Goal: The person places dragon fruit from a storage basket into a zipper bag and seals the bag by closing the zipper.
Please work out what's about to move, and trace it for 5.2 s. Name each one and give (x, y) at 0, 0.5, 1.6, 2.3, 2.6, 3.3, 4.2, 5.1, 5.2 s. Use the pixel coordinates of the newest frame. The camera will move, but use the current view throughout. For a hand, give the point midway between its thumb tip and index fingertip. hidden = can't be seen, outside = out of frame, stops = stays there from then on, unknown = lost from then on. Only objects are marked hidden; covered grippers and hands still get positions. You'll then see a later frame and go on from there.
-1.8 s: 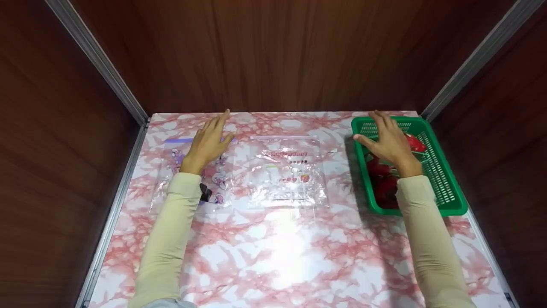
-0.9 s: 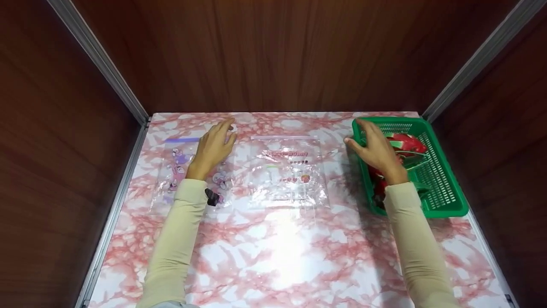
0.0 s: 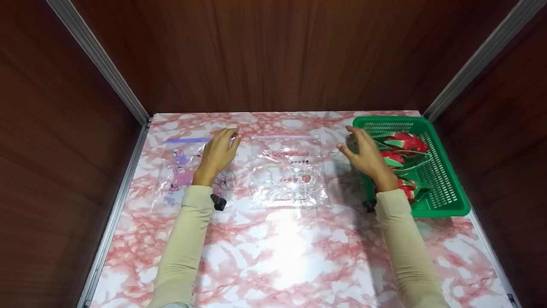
left hand: (245, 130) (247, 133) (254, 146) (254, 156) (255, 159) (256, 163) (257, 173) (254, 164) (254, 164)
right hand: (346, 134) (340, 139) (330, 148) (329, 154) (327, 158) (327, 164) (333, 165) (332, 162) (331, 160)

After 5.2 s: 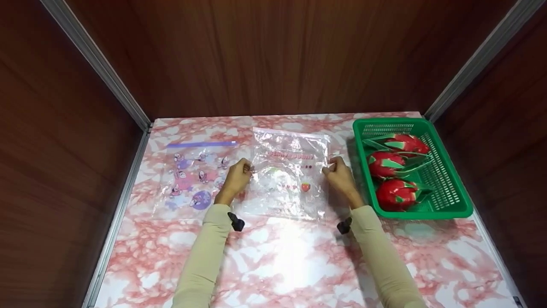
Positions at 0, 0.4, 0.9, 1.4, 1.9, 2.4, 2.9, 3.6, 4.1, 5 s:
left hand: (255, 168) (255, 166) (252, 157) (250, 147) (257, 144) (276, 148) (292, 144) (295, 137) (292, 138) (296, 140)
right hand: (331, 163) (329, 158) (331, 152) (330, 149) (331, 150) (330, 152) (327, 151) (323, 154) (316, 160) (303, 168)

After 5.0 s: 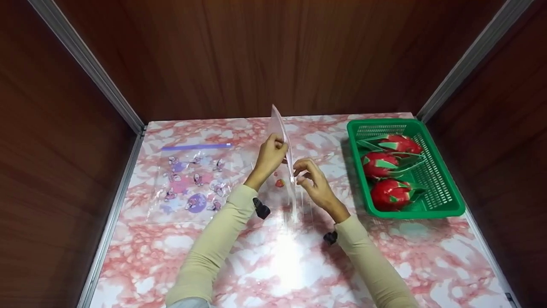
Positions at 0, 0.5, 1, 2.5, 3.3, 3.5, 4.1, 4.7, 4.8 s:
left hand: (291, 142) (297, 149) (296, 153) (287, 155) (267, 152) (266, 151) (275, 151) stops
right hand: (298, 169) (301, 154) (297, 153) (304, 153) (324, 150) (325, 150) (318, 150) stops

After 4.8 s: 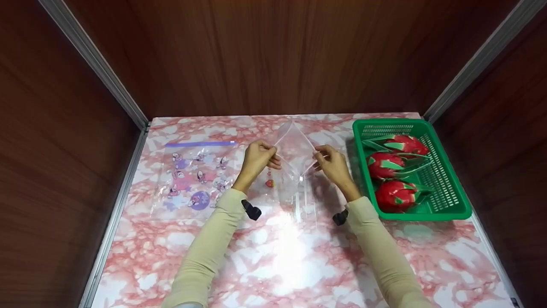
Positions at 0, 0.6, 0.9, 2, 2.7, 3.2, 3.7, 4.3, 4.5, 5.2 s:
right hand: (319, 148) (326, 145) (332, 143) (349, 141) (358, 140) (365, 141) (373, 144) (380, 147) (382, 149) (388, 157)

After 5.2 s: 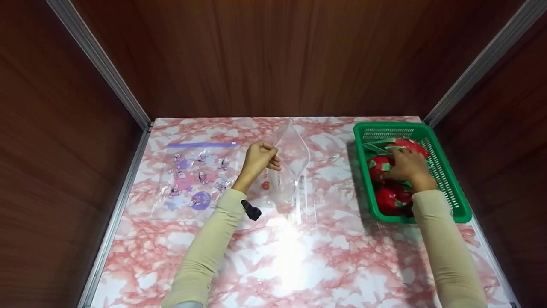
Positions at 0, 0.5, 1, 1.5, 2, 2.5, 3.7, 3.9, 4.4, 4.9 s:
red dragon fruit: (385, 169) (385, 168) (386, 168) (386, 167) (384, 165) (384, 164) (385, 156) (384, 153) (385, 146) (384, 142)
right hand: (388, 161) (392, 166) (391, 169) (394, 168) (392, 165) (389, 161) (392, 153) (391, 151) (394, 144) (394, 141)

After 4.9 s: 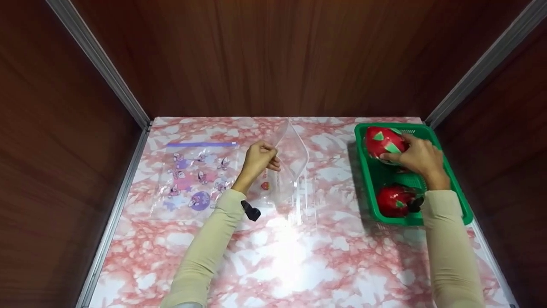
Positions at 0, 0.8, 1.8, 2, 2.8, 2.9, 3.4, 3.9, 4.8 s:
red dragon fruit: (386, 144) (379, 140) (363, 140) (359, 140) (347, 141) (345, 142) (339, 143) (330, 144) (319, 146)
right hand: (395, 142) (387, 139) (370, 139) (366, 139) (355, 140) (354, 140) (347, 141) (339, 142) (327, 145)

